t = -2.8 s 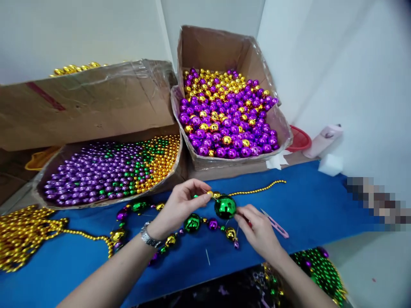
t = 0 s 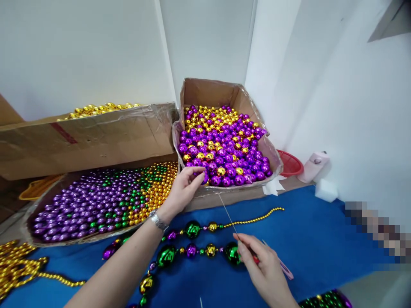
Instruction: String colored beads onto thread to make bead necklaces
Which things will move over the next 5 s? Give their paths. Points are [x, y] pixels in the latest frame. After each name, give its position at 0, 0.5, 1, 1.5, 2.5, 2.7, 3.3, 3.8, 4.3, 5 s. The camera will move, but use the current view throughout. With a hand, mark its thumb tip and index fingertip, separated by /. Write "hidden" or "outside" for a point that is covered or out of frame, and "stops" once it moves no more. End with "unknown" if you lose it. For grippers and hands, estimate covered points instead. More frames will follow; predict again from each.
long beading needle: [228, 215] [219, 221] [221, 229] [221, 220] [222, 221] [221, 221] [213, 227] [200, 228] [207, 230] [211, 232]
large purple bead: [204, 177] [198, 199] [199, 210] [219, 239] [220, 237] [219, 236] [214, 243] [205, 244] [216, 247] [223, 254]
small green bead: hidden hidden hidden hidden hidden hidden hidden [179, 210] [188, 213] [194, 216]
left hand: [205, 177]/[208, 172] [196, 193]/[202, 187] [205, 212]/[201, 191] [168, 199]/[173, 194] [146, 196]/[146, 192] [144, 198]/[144, 194] [152, 191]/[152, 190] [177, 210]/[180, 206] [187, 215]/[188, 209] [194, 218]/[194, 211]
right hand: [241, 246]/[233, 237] [239, 252]/[229, 243] [238, 252]/[228, 243] [238, 258]/[233, 246] [239, 261]/[234, 245] [238, 261]/[233, 245] [233, 263]/[227, 249] [225, 261]/[215, 252] [235, 261]/[224, 253] [240, 269]/[229, 259]

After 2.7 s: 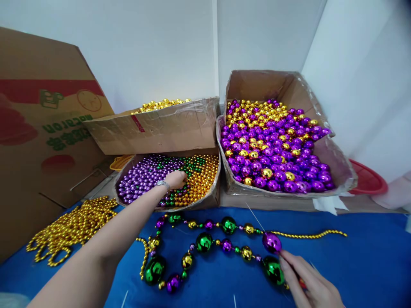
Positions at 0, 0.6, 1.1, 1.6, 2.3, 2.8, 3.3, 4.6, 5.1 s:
purple, green and gold bead necklace: [200, 244] [200, 244] [200, 244] [200, 244] [200, 244] [205, 241] [210, 242] [260, 254] [246, 242]
long beading needle: [260, 223] [251, 227] [242, 225] [251, 230] [256, 234] [261, 277] [330, 279] hidden outside
large purple bead: [272, 242] [266, 247] [263, 247] [277, 255] [287, 266] [276, 288] hidden [301, 277] [301, 277]
small green bead: hidden hidden [226, 202] [235, 208] [243, 212] hidden hidden [278, 263] hidden
left hand: [187, 183]/[187, 179] [195, 178]/[195, 177] [224, 202]/[226, 198] [234, 209]/[234, 203] [242, 214]/[242, 207] [262, 277]/[267, 279] [288, 289]/[290, 294] [288, 231]/[285, 238] [271, 218]/[267, 223]
right hand: [284, 273]/[278, 254] [277, 273]/[270, 256] [272, 268]/[261, 255] [285, 274]/[271, 259] [291, 284]/[277, 268] [276, 295]/[267, 288] [313, 285]/[307, 281] [367, 244]/[370, 239] [348, 221]/[344, 219]

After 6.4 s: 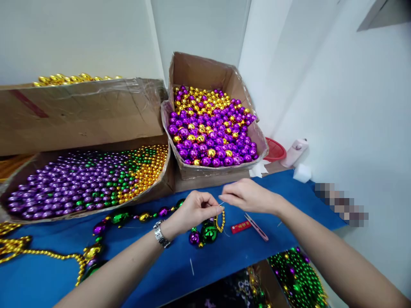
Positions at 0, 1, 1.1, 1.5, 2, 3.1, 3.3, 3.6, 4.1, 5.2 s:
purple, green and gold bead necklace: [183, 224] [159, 248] [161, 248] [178, 228] [166, 224] [162, 221] [162, 221] [161, 222] [159, 222] [152, 224]
large green bead: [209, 232] [203, 220] [199, 229] [222, 243] [204, 231] [204, 225] [201, 236] [200, 233] [201, 231] [203, 226]
large purple bead: [195, 238] [210, 217] hidden hidden hidden hidden hidden hidden hidden hidden
left hand: [222, 209]/[217, 214] [238, 186]/[231, 195] [234, 198]/[227, 206] [248, 225]/[242, 232] [226, 204]/[220, 212] [215, 212]/[227, 209] [217, 206]/[220, 202] [218, 207]/[219, 203] [214, 212]/[225, 210] [190, 191]/[188, 205]
right hand: [224, 201]/[226, 204] outside unknown

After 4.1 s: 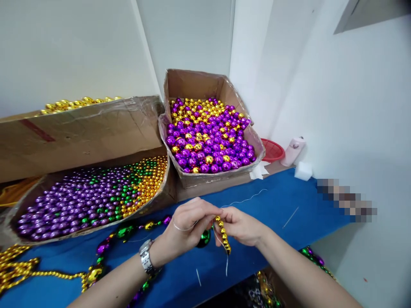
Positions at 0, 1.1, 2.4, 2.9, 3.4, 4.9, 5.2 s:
purple, green and gold bead necklace: [161, 231] [155, 233] [167, 246] [149, 197] [155, 226] [189, 230] [186, 232]
large green bead: [203, 238] [205, 232] [198, 209] [145, 130] [159, 175] hidden hidden
small gold bead: hidden hidden hidden [147, 93] [155, 151] hidden hidden
large purple bead: hidden hidden [204, 192] [144, 58] [153, 135] [208, 197] [207, 200]
small green bead: hidden hidden hidden [141, 3] [150, 112] hidden hidden
left hand: [213, 217]/[224, 214] [189, 199]/[188, 212] [204, 160]/[205, 178] unknown
right hand: [214, 227]/[211, 232] [220, 216]/[220, 224] [218, 186]/[224, 190] outside/[236, 39] unknown

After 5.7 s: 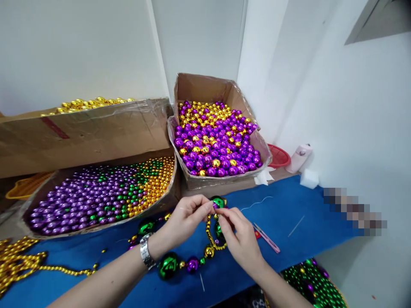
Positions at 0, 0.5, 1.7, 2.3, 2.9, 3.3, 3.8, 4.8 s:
purple, green and gold bead necklace: [189, 240] [181, 245] [179, 245] [179, 245] [178, 244] [180, 242] [181, 243] [184, 243]
large purple bead: [215, 208] [203, 220] [199, 230] [200, 231] [200, 232] [204, 221] [202, 228] [201, 231]
left hand: [215, 203]/[212, 217] [198, 215]/[201, 226] [192, 225]/[193, 232] [190, 228]/[196, 237] [191, 230]/[191, 241] [176, 219]/[176, 228] [184, 221]/[192, 228] [197, 219]/[199, 225]
right hand: [221, 220]/[214, 214] [219, 206]/[215, 210] [202, 211]/[205, 207] [205, 223]/[207, 233] [211, 224]/[214, 232] [235, 205]/[233, 212] [233, 215]/[230, 221] [205, 228]/[202, 230]

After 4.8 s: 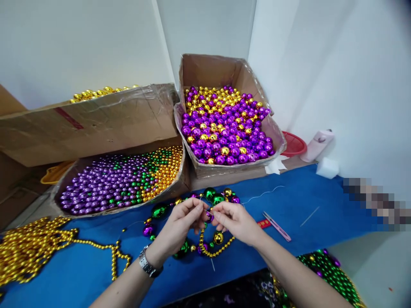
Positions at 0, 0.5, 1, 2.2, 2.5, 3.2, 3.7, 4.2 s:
purple, green and gold bead necklace: [193, 227] [192, 226] [192, 226] [194, 221] [197, 219] [209, 214] [209, 212] [207, 211]
large purple bead: [209, 216] [209, 217] [209, 217] [223, 212] [227, 211] [235, 209] [240, 208] [238, 211]
small green bead: hidden hidden [206, 226] hidden hidden hidden [246, 210] [244, 213]
pink thread snips: [277, 227] [277, 227] [277, 227] [277, 227] [277, 227] [281, 220] [283, 215] [260, 216]
left hand: [205, 205]/[207, 211] [208, 210]/[207, 220] [202, 208]/[201, 214] [219, 203]/[221, 211] [228, 198]/[229, 205] [249, 221]/[261, 219] [247, 216]/[255, 205] [246, 219]/[256, 205]
right hand: [213, 214]/[210, 215] [206, 214]/[204, 224] [227, 207]/[225, 213] [226, 214]/[223, 220] [228, 215]/[226, 214] [277, 178]/[269, 186] [282, 221]/[275, 214] [261, 219]/[252, 215]

